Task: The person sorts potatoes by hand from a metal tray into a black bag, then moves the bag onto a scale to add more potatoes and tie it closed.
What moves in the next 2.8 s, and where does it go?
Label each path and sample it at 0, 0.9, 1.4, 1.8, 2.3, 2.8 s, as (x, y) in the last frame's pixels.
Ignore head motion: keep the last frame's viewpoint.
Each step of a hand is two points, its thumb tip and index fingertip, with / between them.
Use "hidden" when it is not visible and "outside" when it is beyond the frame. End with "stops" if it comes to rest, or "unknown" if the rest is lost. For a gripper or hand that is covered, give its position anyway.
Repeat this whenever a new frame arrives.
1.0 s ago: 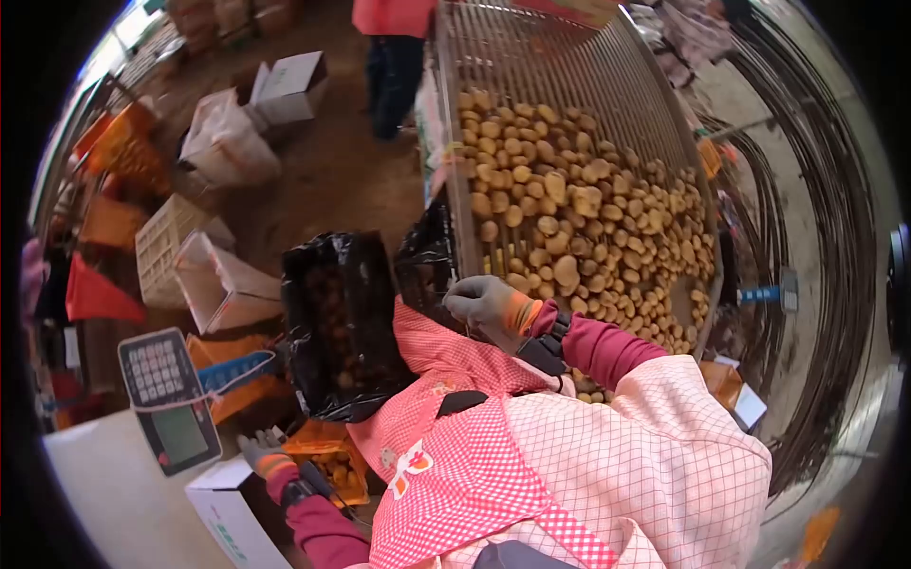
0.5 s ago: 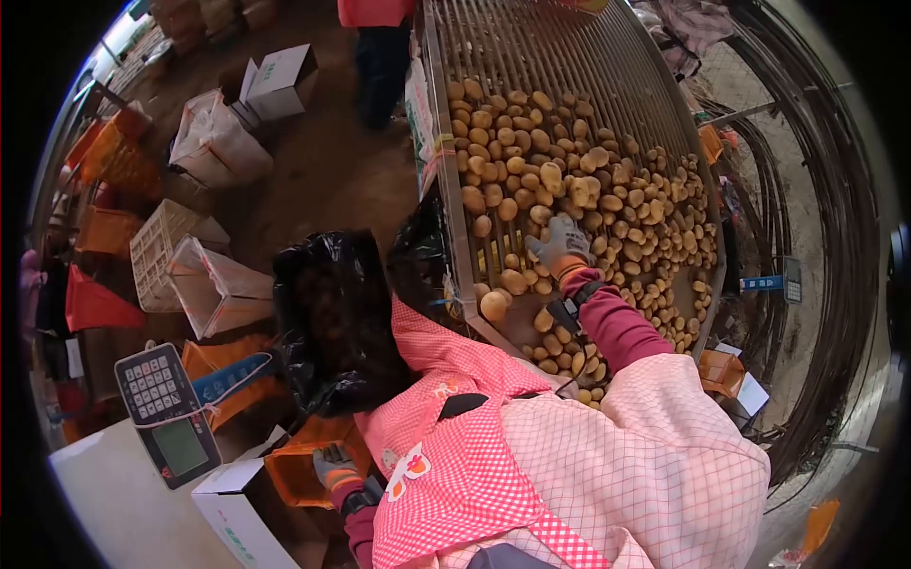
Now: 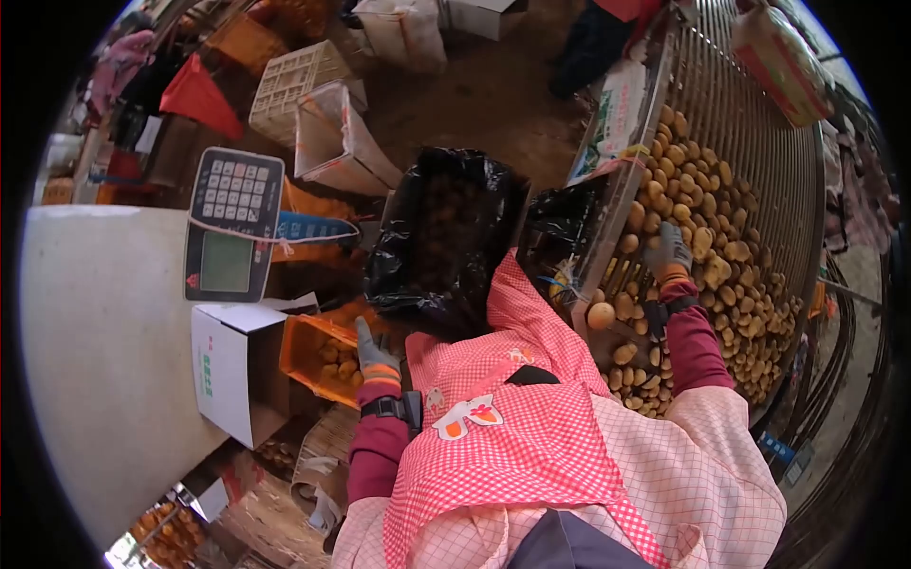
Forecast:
black plastic bag: (446, 239) (444, 245) (439, 252) (461, 236) (458, 263) (471, 251)
left hand: (358, 321)/(375, 325) (404, 330)/(404, 326) (430, 265)/(433, 262) (485, 233)/(487, 234) (441, 270)/(438, 277) (476, 268)/(469, 267)
right hand: (649, 247)/(661, 225) (485, 166)/(496, 156) (466, 294)/(464, 293) (501, 222)/(497, 203) (474, 235)/(468, 234) (479, 229)/(474, 221)

